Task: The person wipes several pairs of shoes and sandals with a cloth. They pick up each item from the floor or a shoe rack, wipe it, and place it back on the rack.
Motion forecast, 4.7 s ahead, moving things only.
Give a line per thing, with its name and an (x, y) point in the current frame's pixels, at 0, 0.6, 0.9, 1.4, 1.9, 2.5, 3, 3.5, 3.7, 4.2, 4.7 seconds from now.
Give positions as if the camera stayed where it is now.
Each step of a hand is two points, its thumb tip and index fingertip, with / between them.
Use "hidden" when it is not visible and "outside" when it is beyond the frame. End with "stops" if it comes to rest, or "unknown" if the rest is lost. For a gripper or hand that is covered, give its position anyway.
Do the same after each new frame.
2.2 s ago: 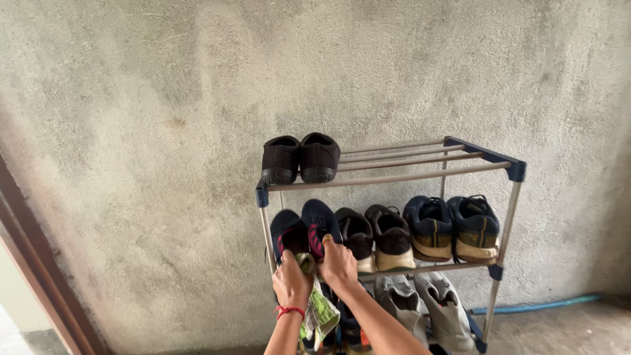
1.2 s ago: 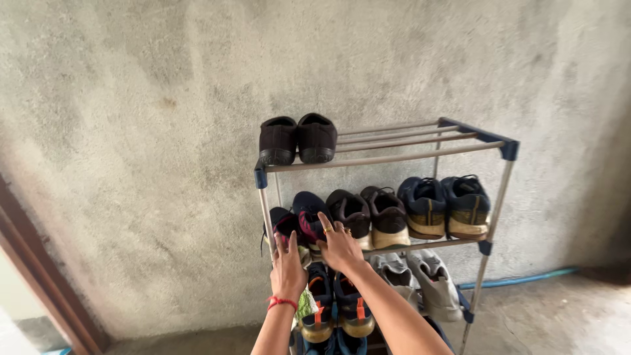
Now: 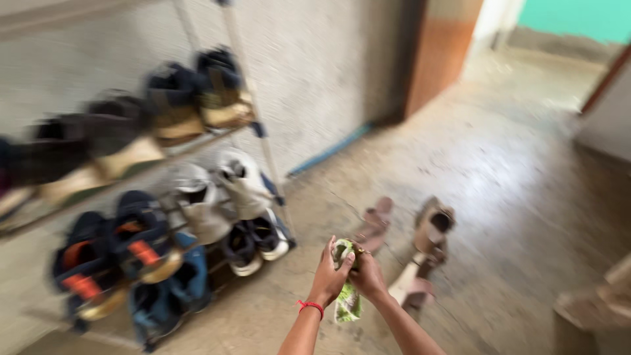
green and white cloth: (346, 284) (414, 255) (410, 249) (385, 262) (312, 299) (295, 271) (299, 263) (317, 282) (310, 266) (274, 270) (273, 282)
tan ballet flat with bow: (433, 226) (433, 226) (425, 220) (352, 224) (270, 255) (258, 270) (274, 272) (242, 276) (238, 281) (226, 291) (237, 288)
left hand: (350, 256)/(331, 237) (390, 282)/(377, 266) (387, 263)/(374, 250) (359, 225)/(331, 212) (250, 264)/(238, 245) (244, 282)/(228, 272) (231, 277)/(263, 257) (225, 258)/(245, 251) (243, 258)/(255, 251) (223, 265)/(240, 254) (224, 268)/(240, 256)
right hand: (344, 269)/(344, 248) (417, 258)/(417, 248) (410, 252)/(413, 245) (369, 280)/(362, 272) (315, 301)/(308, 291) (284, 251)/(300, 243) (292, 267)/(307, 246) (320, 248)/(340, 239) (315, 236)/(315, 225) (281, 250)/(285, 250) (276, 266)/(266, 249)

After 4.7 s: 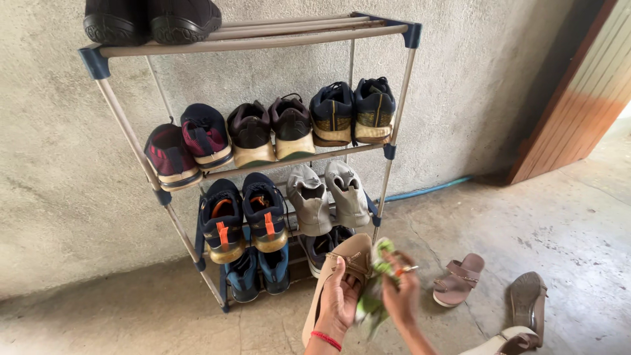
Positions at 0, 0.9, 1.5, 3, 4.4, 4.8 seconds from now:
green and white cloth: (375, 286) (380, 279) (378, 285) (372, 325) (361, 305) (364, 306)
left hand: (338, 259)/(347, 254) (345, 265)/(353, 262) (334, 268)/(344, 265) (371, 327)/(367, 319) (331, 256)/(341, 265) (332, 261)/(337, 267)
right hand: (380, 274)/(376, 255) (382, 282)/(376, 263) (387, 285)/(389, 268) (358, 308)/(366, 299) (373, 292)/(369, 278) (378, 300)/(374, 284)

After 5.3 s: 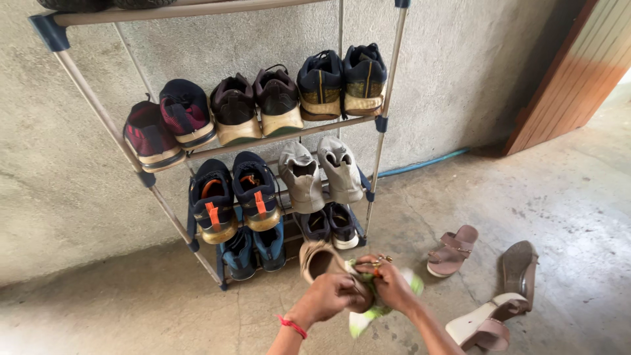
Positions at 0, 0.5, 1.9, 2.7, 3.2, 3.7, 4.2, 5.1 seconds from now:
green and white cloth: (373, 308) (399, 303) (383, 276) (348, 134) (264, 73) (244, 71) (302, 89) (414, 297)
tan ballet flat with bow: (330, 270) (338, 252) (331, 215) outside outside outside outside outside
left hand: (356, 298)/(354, 299) (371, 313)/(370, 311) (332, 187)/(332, 193) (240, 13)/(230, 5) (180, 33)/(167, 21) (190, 35)/(178, 31) (251, 79)/(245, 61) (405, 289)/(401, 251)
right hand: (373, 275)/(356, 267) (364, 271)/(365, 258) (366, 289)/(354, 253) (324, 42)/(338, 48) outside outside outside (430, 257)/(430, 256)

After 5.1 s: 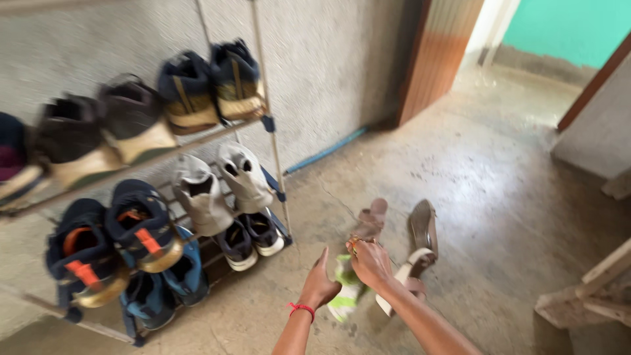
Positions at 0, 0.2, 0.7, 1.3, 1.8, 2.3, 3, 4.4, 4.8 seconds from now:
green and white cloth: (344, 289) (359, 290) (380, 269) (427, 266) (426, 252) (412, 236) (338, 279) (291, 267) (253, 270)
tan ballet flat with bow: (424, 228) (424, 228) (424, 228) (424, 228) (423, 206) (414, 195) (284, 240) (252, 257) (244, 281)
pink wedge sandal: (408, 278) (408, 278) (408, 278) (406, 252) (406, 246) (398, 268) stops
left hand: (335, 282)/(324, 245) (355, 307)/(333, 265) (378, 275)/(369, 262) (416, 288)/(419, 268) (408, 269)/(412, 251) (379, 231)/(364, 213) (279, 254)/(279, 250) (226, 257)/(251, 243) (234, 275)/(254, 256)
right hand: (351, 245)/(351, 243) (366, 244)/(362, 252) (384, 267)/(386, 267) (434, 250)/(444, 247) (430, 239)/(438, 235) (410, 226)/(416, 224) (313, 254)/(320, 239) (291, 223)/(299, 234) (248, 289)/(250, 257)

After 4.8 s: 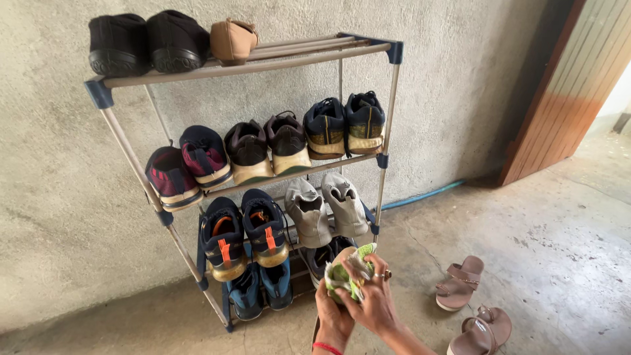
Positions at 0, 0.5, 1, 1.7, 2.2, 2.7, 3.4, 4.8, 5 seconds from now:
green and white cloth: (347, 273) (369, 261) (400, 274) (384, 272) (399, 278) (413, 273) (384, 299) (396, 285) (378, 296)
tan ballet flat with bow: (337, 281) (321, 307) (333, 296) (318, 312) (332, 294) (378, 267) (351, 278) (335, 284) (322, 303)
left hand: (327, 274)/(346, 263) (342, 263)/(353, 261) (337, 267)/(347, 265) (356, 276)/(364, 278) (384, 301)/(380, 300) (389, 294)/(385, 283) (345, 266)/(346, 262) (344, 279)/(350, 288) (321, 271)/(331, 288)
right hand: (341, 288)/(346, 261) (386, 262)/(384, 245) (396, 274)/(394, 257) (393, 279)/(386, 264) (397, 276)/(394, 262) (398, 277)/(404, 269) (383, 302)/(380, 287) (374, 306)/(380, 300) (360, 315)/(366, 310)

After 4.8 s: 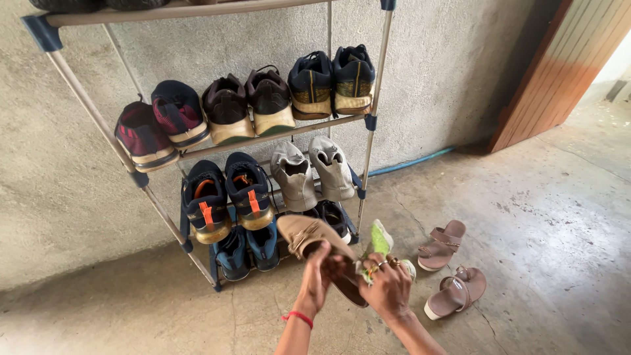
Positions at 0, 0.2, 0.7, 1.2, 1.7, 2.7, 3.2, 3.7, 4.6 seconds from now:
green and white cloth: (381, 254) (362, 264) (350, 248) (378, 210) (345, 78) (288, 14) (414, 118) (448, 291) (450, 316)
tan ballet flat with bow: (320, 253) (307, 271) (305, 254) (331, 151) (296, 3) outside outside hidden hidden
pink wedge sandal: (456, 293) (456, 293) (456, 293) (456, 293) (456, 293) (456, 293) (456, 293) (456, 293) (441, 284)
left hand: (328, 248)/(335, 257) (307, 241)/(317, 257) (307, 226)/(308, 237) (355, 133)/(343, 142) (281, 8)/(273, 10) (224, 64)/(221, 41) (330, 139)/(314, 112) (405, 279)/(398, 259) (405, 293)/(394, 287)
right hand: (358, 274)/(364, 269) (344, 283)/(350, 278) (347, 266)/(342, 244) (350, 223)/(360, 212) (321, 43)/(336, 48) outside (413, 89)/(423, 82) (445, 270)/(449, 264) (443, 296)/(450, 296)

